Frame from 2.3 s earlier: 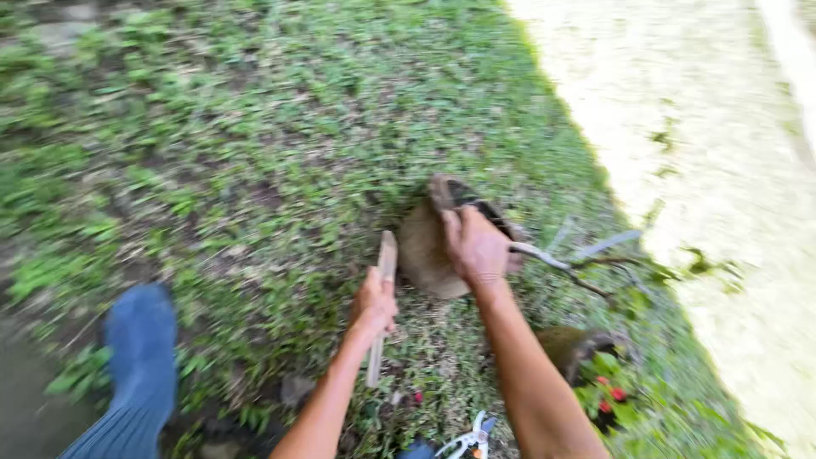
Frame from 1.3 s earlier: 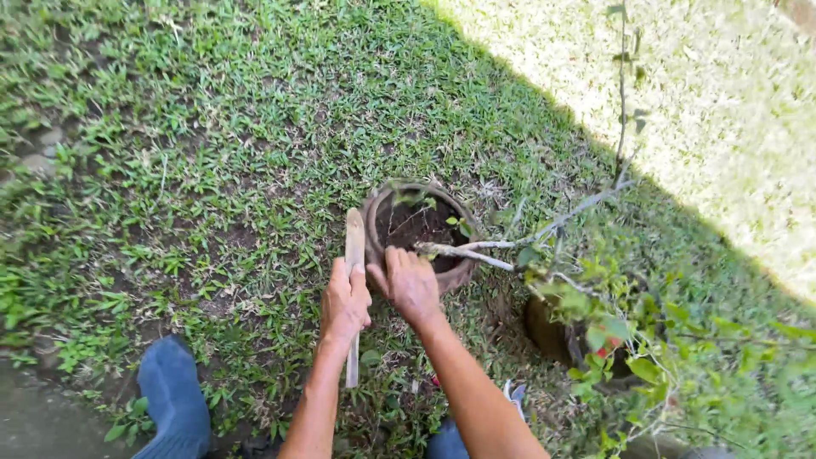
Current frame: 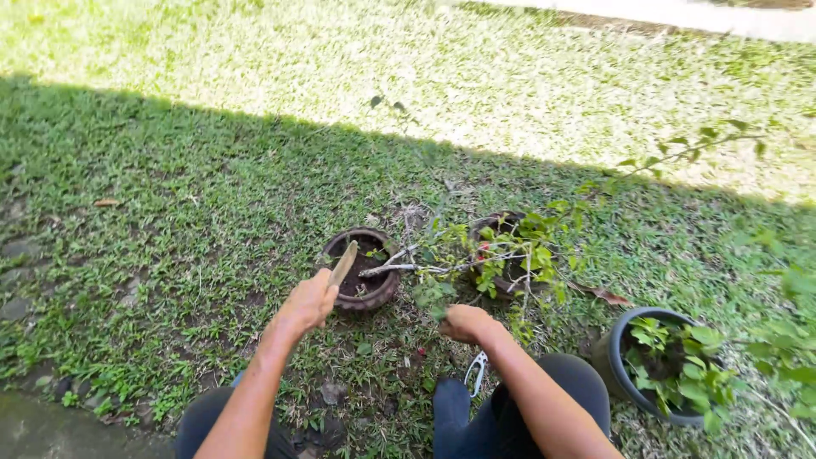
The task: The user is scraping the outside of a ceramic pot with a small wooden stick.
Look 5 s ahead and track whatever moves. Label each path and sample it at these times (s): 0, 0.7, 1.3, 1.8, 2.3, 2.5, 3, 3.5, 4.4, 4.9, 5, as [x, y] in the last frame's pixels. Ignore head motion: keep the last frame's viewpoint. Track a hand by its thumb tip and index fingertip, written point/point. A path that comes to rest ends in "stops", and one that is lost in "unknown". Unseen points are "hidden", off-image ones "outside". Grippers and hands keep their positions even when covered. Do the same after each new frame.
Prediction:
flat wooden stick: [335, 280] [355, 306] [360, 326] [366, 318] [367, 322] [368, 319] [365, 294] [365, 283] [368, 286] [347, 281] [336, 279]
left hand: [336, 287]/[329, 287] [363, 298]/[362, 298] [366, 324]/[363, 326] [372, 321]/[366, 326] [370, 322]/[367, 326] [371, 321]/[366, 326] [367, 295]/[364, 298] [367, 285]/[366, 283] [368, 284]/[364, 284] [346, 283]/[342, 281] [340, 278]/[337, 279]
right hand: [442, 326]/[446, 321] [485, 264]/[477, 263] [477, 274]/[476, 268] [484, 249]/[485, 233] [483, 241]/[476, 238] [493, 234]/[496, 222] [473, 270]/[479, 256] [513, 185]/[515, 189] [486, 193]/[488, 194] [485, 169]/[487, 172] [465, 171]/[467, 177]

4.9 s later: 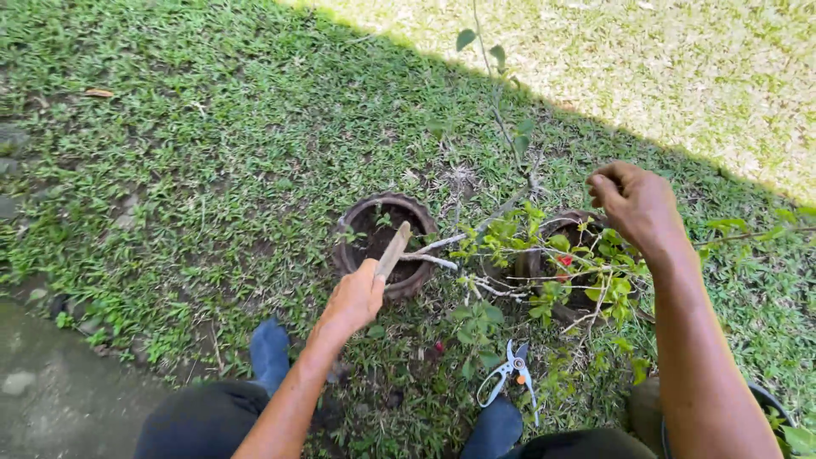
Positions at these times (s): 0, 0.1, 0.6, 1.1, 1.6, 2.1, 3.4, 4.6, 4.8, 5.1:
flat wooden stick: [380, 274] [369, 270] [356, 278] [305, 297] [334, 281] [310, 294] [337, 320] [308, 343] [309, 335] [319, 336]
brown ceramic pot with a sparse, pale-branched plant: [385, 246] [385, 246] [385, 246] [394, 261] [395, 267] [366, 261] [362, 262] [372, 244] stops
left hand: [379, 277]/[375, 272] [374, 271]/[369, 268] [358, 287]/[353, 284] [321, 284]/[321, 285] [352, 274]/[344, 271] [331, 278]/[319, 279] [352, 291]/[343, 302] [315, 330]/[319, 325] [316, 320]/[319, 313] [322, 319]/[329, 317]
right hand: [595, 179]/[592, 180] [574, 185]/[570, 190] [416, 276]/[422, 280] [420, 293]/[443, 287] [412, 292]/[440, 280] [399, 271]/[422, 251] [411, 251]/[413, 239] [393, 307]/[388, 291] [394, 302]/[399, 298] [378, 300]/[373, 273]

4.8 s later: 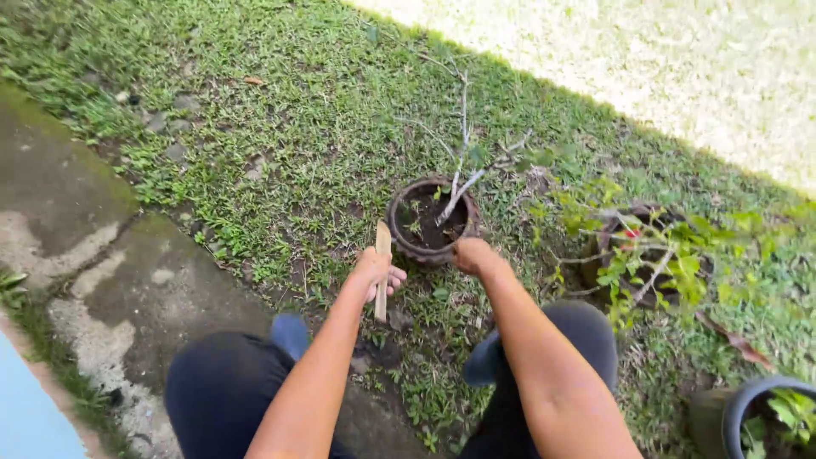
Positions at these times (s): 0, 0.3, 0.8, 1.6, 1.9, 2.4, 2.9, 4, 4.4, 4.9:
flat wooden stick: [381, 270] [386, 281] [412, 278] [403, 261] [410, 260] [428, 233] [426, 250] [422, 263] [425, 230] [413, 222]
brown ceramic pot with a sparse, pale-branched plant: [432, 221] [432, 221] [448, 220] [438, 197] stops
left hand: [389, 257]/[392, 255] [390, 267]/[395, 268] [410, 262]/[413, 264] [401, 248]/[403, 249] [405, 243]/[404, 246] [424, 216]/[425, 221] [422, 236]/[421, 239] [418, 249]/[416, 251] [422, 213]/[425, 218] [414, 210]/[414, 218]
right hand: [454, 259]/[457, 258] [440, 256]/[438, 233] [441, 242]/[437, 234] [413, 197]/[418, 182] [410, 180]/[425, 175] [408, 173]/[421, 173] [405, 167]/[419, 170] [408, 160]/[419, 168] [409, 160]/[418, 167] [406, 155]/[414, 162]

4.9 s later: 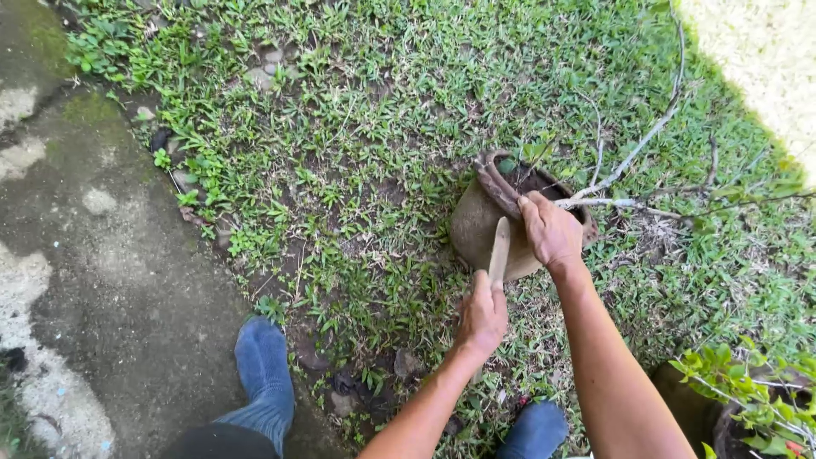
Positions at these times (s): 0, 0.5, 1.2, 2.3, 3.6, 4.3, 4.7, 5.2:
flat wooden stick: [488, 296] [474, 289] [480, 286] [470, 271] [434, 261] [439, 277] [437, 269] [435, 277]
left hand: [497, 280]/[492, 287] [484, 277]/[479, 281] [488, 273]/[482, 279] [478, 263]/[469, 261] [446, 244]/[441, 245] [450, 258]/[443, 258] [444, 253]/[438, 255] [442, 262]/[435, 264]

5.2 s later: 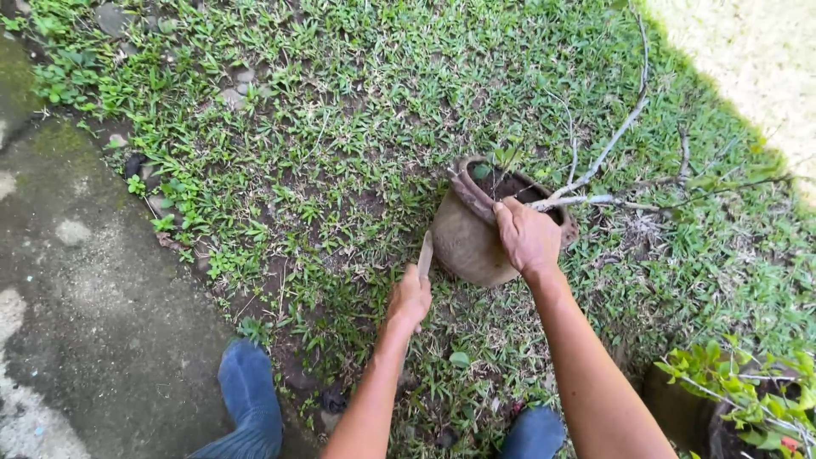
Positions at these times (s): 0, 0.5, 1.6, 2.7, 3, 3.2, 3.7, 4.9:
flat wooden stick: [420, 291] [435, 308] [447, 310] [445, 318] [460, 304] [447, 316] [452, 310] [435, 337]
left hand: [425, 275]/[419, 277] [441, 282]/[440, 284] [452, 283]/[449, 285] [448, 292]/[448, 296] [470, 287]/[466, 292] [450, 296]/[449, 299] [456, 288]/[455, 292] [439, 310]/[436, 313]

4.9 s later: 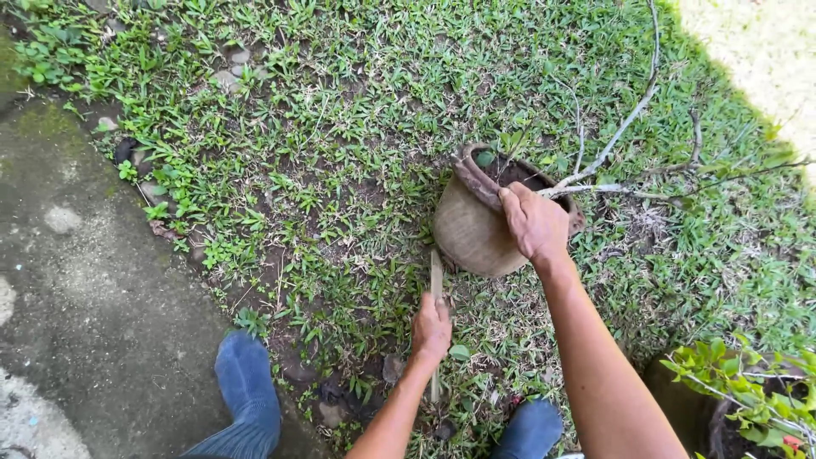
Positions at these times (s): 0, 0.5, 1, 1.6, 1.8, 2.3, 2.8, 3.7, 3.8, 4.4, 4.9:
flat wooden stick: [436, 325] [457, 285] [431, 297] [422, 304] [425, 299] [421, 297] [439, 279] [436, 279] [427, 280] [439, 275] [415, 306]
left hand: [440, 299]/[437, 302] [463, 269]/[458, 272] [439, 276]/[436, 279] [431, 282]/[427, 283] [433, 274]/[430, 277] [428, 273]/[425, 278] [450, 261]/[446, 264] [445, 261]/[441, 265] [436, 262]/[433, 268] [445, 259]/[444, 266] [423, 281]/[422, 284]

